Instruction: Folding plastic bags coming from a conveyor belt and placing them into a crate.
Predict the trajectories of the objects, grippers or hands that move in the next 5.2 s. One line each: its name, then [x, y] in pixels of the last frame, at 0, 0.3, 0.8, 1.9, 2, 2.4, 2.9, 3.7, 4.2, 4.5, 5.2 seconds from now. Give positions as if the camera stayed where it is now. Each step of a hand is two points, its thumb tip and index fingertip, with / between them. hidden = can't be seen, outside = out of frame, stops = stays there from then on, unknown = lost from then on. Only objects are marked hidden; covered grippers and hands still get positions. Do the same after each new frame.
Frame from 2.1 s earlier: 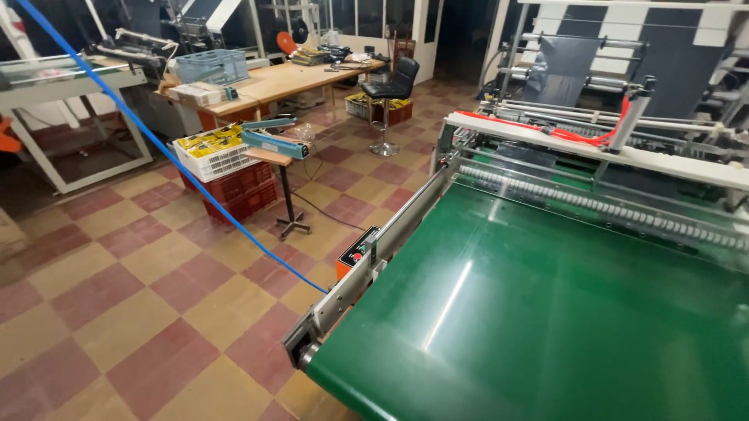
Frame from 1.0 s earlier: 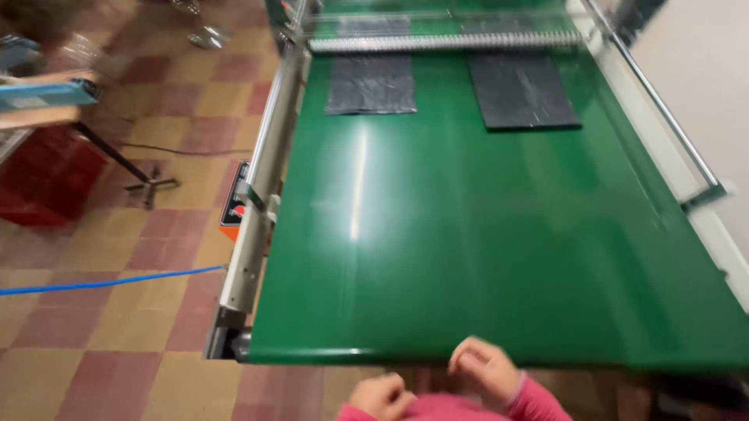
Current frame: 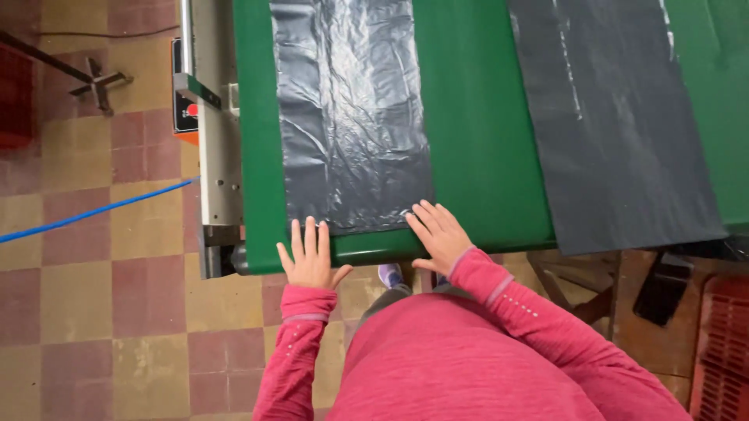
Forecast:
glossy black plastic bag: [351, 108] [355, 122] [356, 131] [381, 169] [380, 161] [366, 165] [390, 166] [416, 153] [406, 149] stops
matte black plastic bag: [614, 117] [614, 117] [614, 117] [614, 117] [614, 117] [614, 117] [614, 117] [614, 117] [600, 72] [583, 67] [557, 67]
left hand: [350, 269]/[322, 223] [330, 242]/[324, 222] [350, 249]/[348, 230] [337, 138]/[320, 131] [322, 142]/[328, 141] [271, 167]/[291, 155] [365, 214]/[358, 211] [458, 163]/[438, 140] [585, 189]/[589, 181] [505, 53]/[503, 60] [512, 42]/[495, 39]
right hand: [414, 264]/[408, 211] [425, 224]/[417, 196] [429, 223]/[426, 215] [399, 104]/[402, 89] [395, 106]/[394, 93] [418, 171]/[409, 164] [384, 220]/[366, 202] [502, 230]/[508, 209] [701, 186]/[697, 166] [664, 12]/[665, 3] outside

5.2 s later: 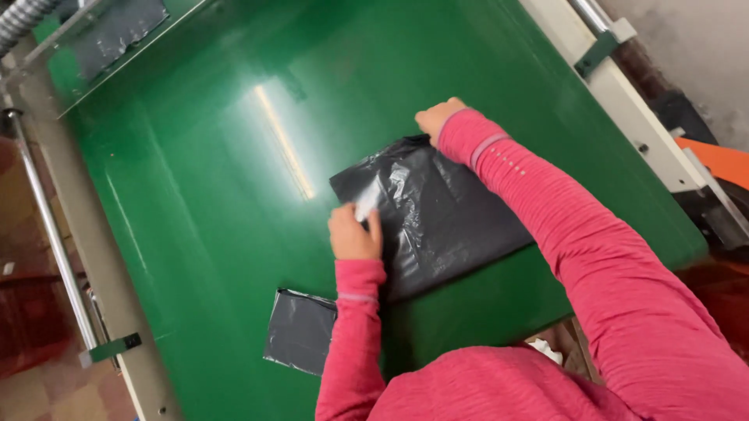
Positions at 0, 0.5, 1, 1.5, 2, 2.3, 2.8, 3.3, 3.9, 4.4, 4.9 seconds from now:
glossy black plastic bag: [301, 331] [301, 331] [301, 331] [301, 331] [301, 331] [338, 353] [322, 338] [449, 412] outside hidden hidden
matte black plastic bag: [435, 216] [437, 256] [471, 255] [498, 248] [480, 285] [361, 290] [350, 295] [436, 347] [625, 407] outside outside
left hand: [375, 214]/[358, 210] [350, 275]/[366, 258] [446, 326]/[437, 320] [465, 246]/[451, 243] [404, 361]/[396, 353] [283, 341]/[274, 340] [295, 332]/[275, 319] outside outside outside outside
right hand: [432, 138]/[429, 133] [499, 279]/[493, 276] [465, 329]/[450, 311] [519, 280]/[512, 268] [451, 349]/[456, 312] [349, 354]/[356, 326] [320, 361]/[338, 332] outside outside outside/[538, 415] outside

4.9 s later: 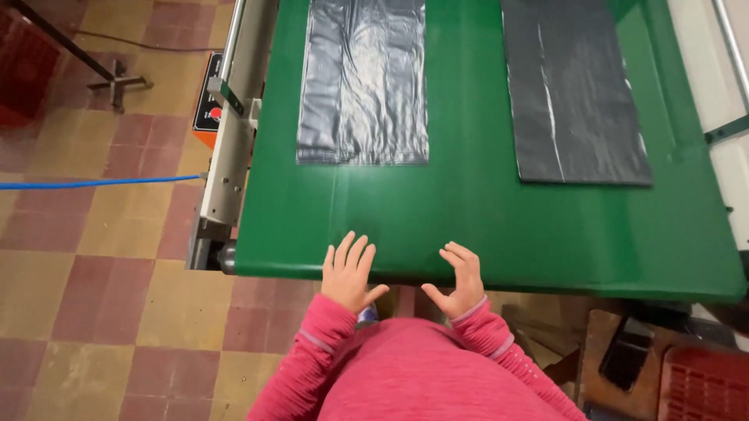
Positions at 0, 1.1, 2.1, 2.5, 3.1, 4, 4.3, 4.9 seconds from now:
glossy black plastic bag: [364, 76] [336, 190] [345, 199] [344, 207] [342, 204] [337, 213] [331, 212] [329, 205]
left hand: [386, 285]/[371, 247] [268, 168]/[267, 157] [266, 166]/[305, 173] [281, 214]/[271, 193] [289, 237]/[284, 235] [318, 278]/[300, 265] [300, 275]/[292, 272] [306, 190]/[294, 199]
right hand: [430, 280]/[447, 250] [412, 181]/[413, 180] [380, 181]/[373, 170] [395, 226]/[387, 221] [370, 235]/[372, 232] [320, 264]/[320, 248] [319, 262]/[315, 244] [354, 207]/[347, 216]

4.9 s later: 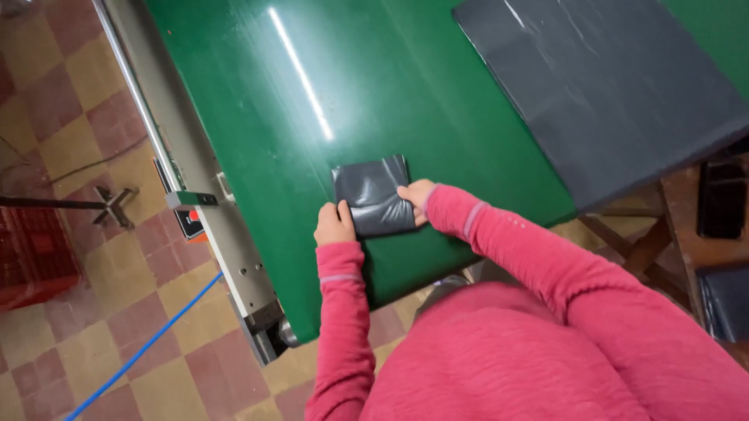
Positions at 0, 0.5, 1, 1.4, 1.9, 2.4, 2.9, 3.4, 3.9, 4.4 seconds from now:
glossy black plastic bag: [374, 196] [386, 188] [386, 188] [386, 188] [386, 188] [386, 188] [386, 188] [386, 188] [386, 188] [450, 154]
matte black plastic bag: [597, 82] [597, 82] outside outside outside outside outside [654, 13] [635, 48] [443, 142]
left hand: [347, 201]/[341, 214] [601, 213]/[617, 191] [667, 142]/[684, 104] [507, 19]/[498, 14] outside [523, 34]/[520, 33] [587, 99]/[582, 95] [606, 18]/[587, 29] [597, 76]/[586, 77] [422, 143]/[397, 151]
right hand: [399, 188]/[397, 200] [642, 201]/[609, 207] [742, 101]/[717, 78] outside outside outside [626, 80]/[611, 59] [668, 62]/[663, 60] [630, 84]/[622, 78] [458, 149]/[457, 132]

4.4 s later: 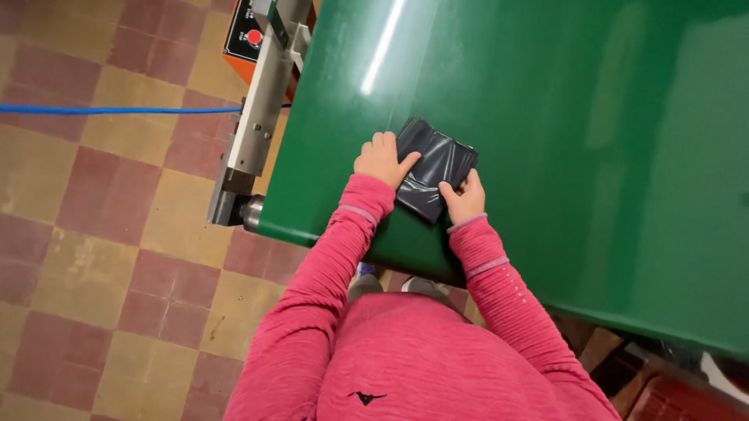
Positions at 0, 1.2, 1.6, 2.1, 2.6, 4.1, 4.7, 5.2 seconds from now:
glossy black plastic bag: [428, 178] outside [569, 404] hidden hidden hidden hidden hidden
matte black plastic bag: [437, 167] outside [595, 417] outside stops
glossy black plastic bag: outside outside outside outside [410, 130] [397, 167] [361, 174] [395, 179]
left hand: [418, 153]/[390, 142] [602, 381]/[618, 377] [542, 346]/[546, 342] [403, 289]/[402, 261] [351, 223]/[358, 192] [351, 84]/[344, 76] [261, 108]/[314, 116] [325, 200]/[319, 155]
right hand: [442, 181]/[452, 166] outside outside [546, 373]/[566, 365] [417, 259]/[435, 216] [459, 113]/[467, 103] [420, 179]/[418, 170] [443, 224]/[440, 216]

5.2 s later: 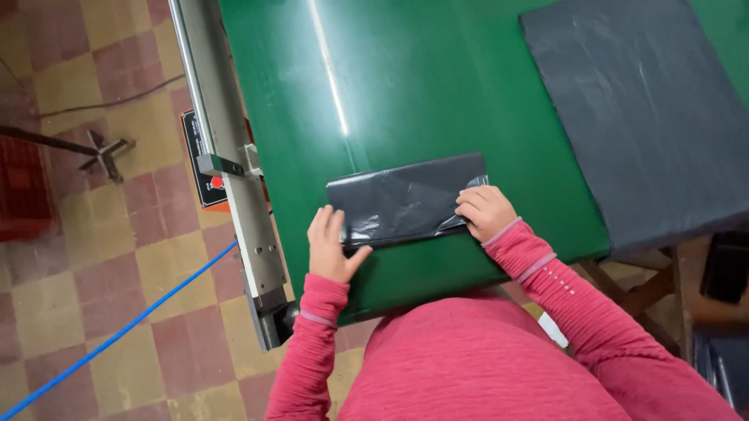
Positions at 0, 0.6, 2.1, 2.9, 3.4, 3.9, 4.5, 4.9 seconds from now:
glossy black plastic bag: [407, 201] [450, 194] [441, 172] stops
matte black plastic bag: [644, 119] [644, 119] [634, 70] [593, 90] [620, 90] [626, 127] [653, 140] [497, 160]
left hand: [363, 245]/[341, 213] [409, 185]/[411, 197] [591, 37]/[583, 28] [523, 68]/[546, 70] [582, 132]/[579, 100] [625, 120]/[602, 141] [639, 113]/[624, 104] [492, 150]/[471, 143]
right hand: [467, 217]/[460, 211] [449, 236]/[441, 224] [726, 29]/[733, 1] [663, 42]/[665, 24] [681, 109]/[677, 90] [616, 179]/[609, 167] [673, 160]/[662, 157] [521, 176]/[521, 152]

